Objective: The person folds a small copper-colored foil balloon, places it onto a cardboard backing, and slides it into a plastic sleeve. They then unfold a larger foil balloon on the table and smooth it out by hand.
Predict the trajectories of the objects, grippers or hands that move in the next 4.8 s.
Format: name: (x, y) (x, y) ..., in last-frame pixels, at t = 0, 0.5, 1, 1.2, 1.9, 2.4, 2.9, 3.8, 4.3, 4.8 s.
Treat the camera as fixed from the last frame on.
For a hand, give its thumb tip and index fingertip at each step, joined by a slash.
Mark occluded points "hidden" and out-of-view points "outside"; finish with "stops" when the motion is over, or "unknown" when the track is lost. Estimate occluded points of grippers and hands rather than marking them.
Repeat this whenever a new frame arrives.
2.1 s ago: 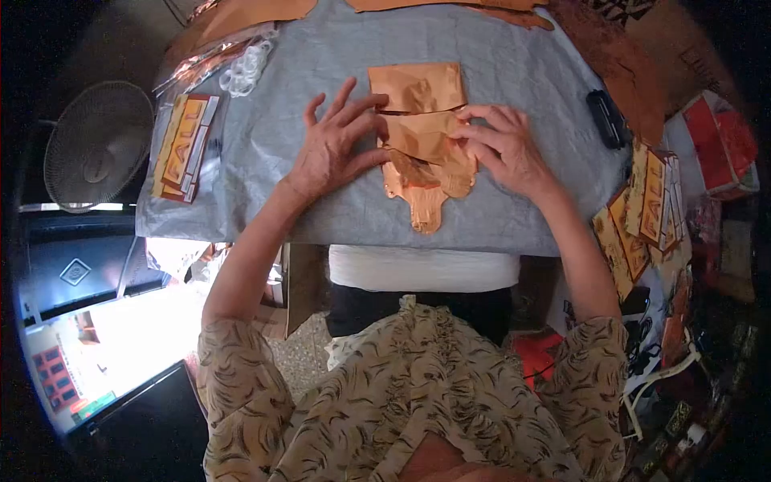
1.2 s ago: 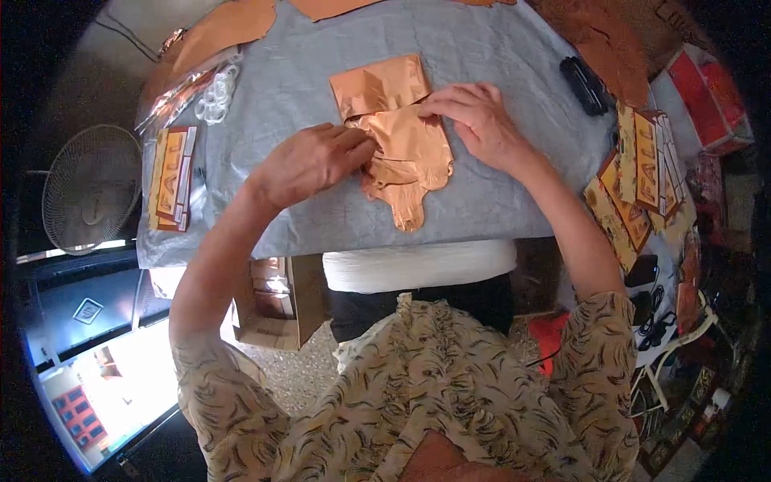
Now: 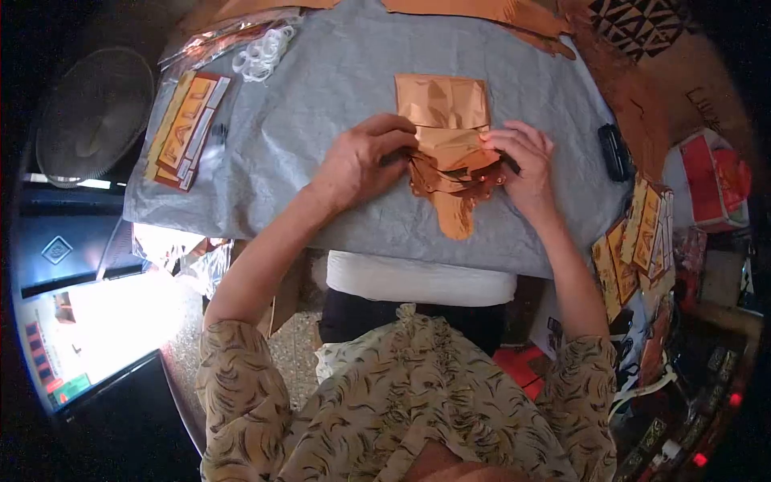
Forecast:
small copper foil balloon: (448, 145) (449, 126) (448, 120) (447, 120) (448, 122) (443, 123) (437, 122) (442, 121) (441, 118) (448, 119)
left hand: (400, 163)/(415, 135) (402, 155)/(411, 144) (413, 152)/(414, 139) (411, 151)/(410, 141) (414, 146)/(408, 143) (408, 143)/(402, 146) (409, 143)/(391, 148) (422, 133)/(419, 93) (416, 123)/(415, 82) (447, 112)/(425, 75)
right hand: (495, 157)/(491, 144) (498, 161)/(496, 145) (488, 164)/(497, 147) (486, 161)/(495, 150) (489, 151)/(498, 153) (456, 172)/(467, 126) (447, 164)/(457, 113) (460, 134)/(479, 96) (465, 132)/(481, 95) (467, 130)/(484, 96)

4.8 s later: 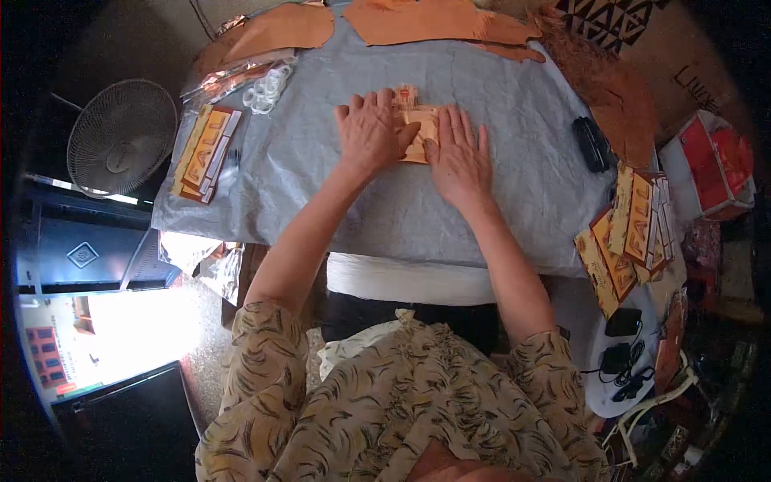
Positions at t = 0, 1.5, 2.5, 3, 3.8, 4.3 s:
left hand: (414, 126)/(392, 98) (410, 122)/(407, 115) (388, 137)/(360, 113) (398, 150)/(400, 112) (403, 150)/(399, 113) (362, 125)/(363, 98)
right hand: (432, 140)/(446, 108) (430, 141)/(447, 109) (418, 149)/(414, 118) (415, 152)/(411, 119) (409, 157)/(413, 118) (408, 164)/(409, 123)

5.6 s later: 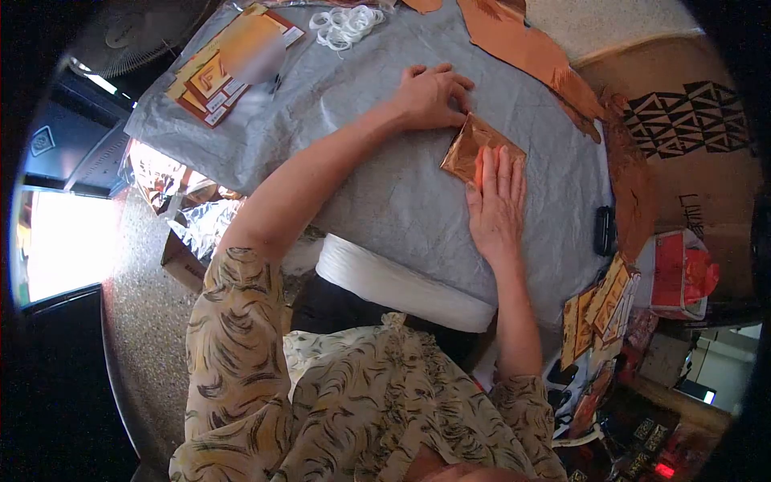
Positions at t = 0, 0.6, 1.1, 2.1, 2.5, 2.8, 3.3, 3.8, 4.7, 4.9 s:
small copper foil balloon: (479, 153) (487, 161) (490, 161) (501, 164) (490, 205) (511, 228) (503, 240) (526, 260) (505, 255) (512, 252)
left hand: (463, 124)/(460, 114) (475, 148)/(495, 123) (471, 167)/(485, 125) (462, 180)/(486, 166) (536, 194)/(544, 144) (505, 229)/(503, 213) (500, 239)/(495, 234) (502, 252)/(527, 206) (494, 233)/(496, 210) (486, 242)/(484, 242)
right hand: (473, 185)/(488, 149) (473, 187)/(492, 151) (484, 179)/(507, 149) (477, 195)/(493, 168) (506, 223)/(510, 206) (545, 241)/(528, 229) (562, 237)/(547, 232) (545, 265)/(527, 242) (535, 266)/(529, 256) (540, 267)/(536, 259)

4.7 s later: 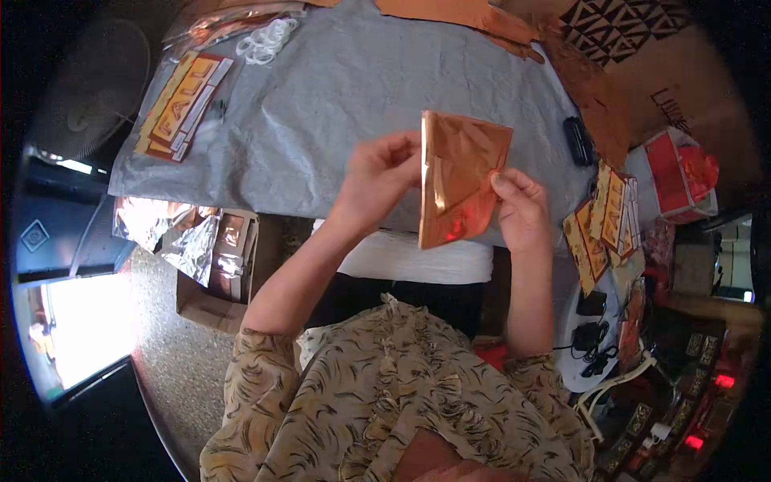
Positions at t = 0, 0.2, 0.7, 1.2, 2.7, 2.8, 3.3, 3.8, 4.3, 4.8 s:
small copper foil balloon: (460, 177) (467, 173) (514, 217) (572, 320) (494, 146) (486, 140) (493, 131) (521, 146) (523, 150) (437, 145)
cardboard backing card: hidden hidden hidden hidden (419, 140) (419, 140) (419, 140) (419, 140) (417, 140) (425, 157)
left hand: (434, 155)/(434, 136) (432, 167)/(435, 171) (498, 218)/(497, 211) (587, 216)/(598, 214) (340, 86)/(338, 79) (293, 62)/(290, 56) (282, 33)/(273, 31) (410, 125)/(413, 114) (403, 155)/(389, 101) (393, 161)/(387, 122)
right hand: (499, 181)/(490, 173) (506, 181)/(499, 175) (534, 232)/(531, 219) (600, 293)/(589, 284) (510, 163)/(502, 148) (503, 155)/(495, 141) (507, 148)/(500, 139) (532, 167)/(524, 151) (528, 171)/(518, 148) (465, 144)/(458, 147)

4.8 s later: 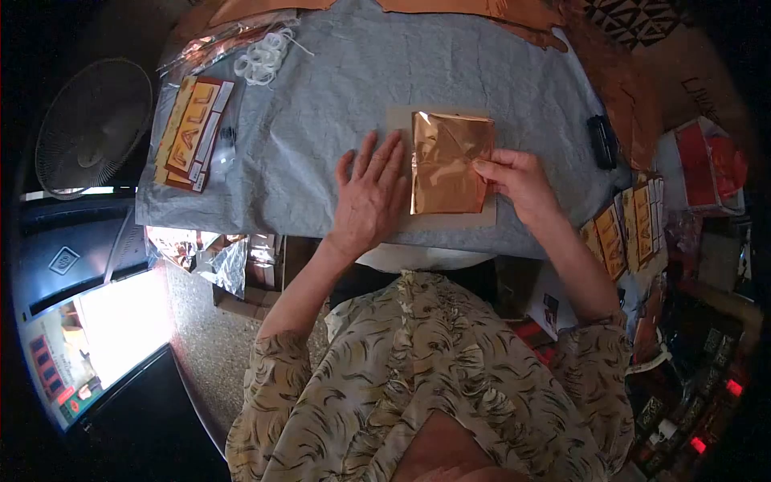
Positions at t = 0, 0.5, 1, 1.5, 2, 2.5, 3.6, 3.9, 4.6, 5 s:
thin clear plastic straw: hidden hidden hidden hidden hidden hidden (519, 106) (469, 110) (463, 109) (461, 111)
left hand: (405, 184)/(397, 144) (436, 195)/(441, 145) (437, 198)/(434, 139) (426, 214)/(417, 128) (447, 209)/(442, 119) unknown
right hand: (478, 164)/(472, 164) (469, 163)/(472, 162) (456, 195)/(457, 140) (462, 206)/(457, 139) (466, 209)/(460, 138) (468, 207)/(465, 140) (543, 106)/(534, 99) (486, 106)/(477, 101) (474, 89)/(467, 96) (464, 94)/(468, 107)

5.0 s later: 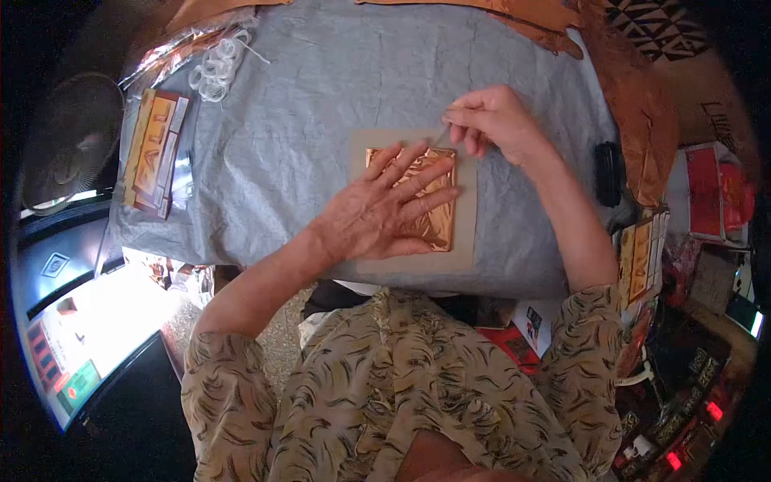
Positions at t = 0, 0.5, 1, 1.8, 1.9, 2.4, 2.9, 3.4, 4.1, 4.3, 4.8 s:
thin clear plastic straw: (441, 135) hidden hidden hidden hidden hidden (433, 275) (430, 271) (427, 263) (438, 262) hidden
left hand: (430, 251)/(459, 190) (431, 253)/(462, 194) (426, 249)/(444, 197) (434, 238)/(452, 173) (434, 239)/(450, 176) (432, 242)/(453, 185) stops
right hand: (446, 114)/(450, 130) (561, 165)/(568, 144) (468, 194)/(451, 166) (592, 186)/(598, 176) (588, 183)/(593, 178) (564, 218)/(572, 212) (443, 295)/(447, 291) (437, 288)/(441, 285) (430, 275)/(433, 274) (443, 269)/(437, 267) (571, 229)/(585, 219)

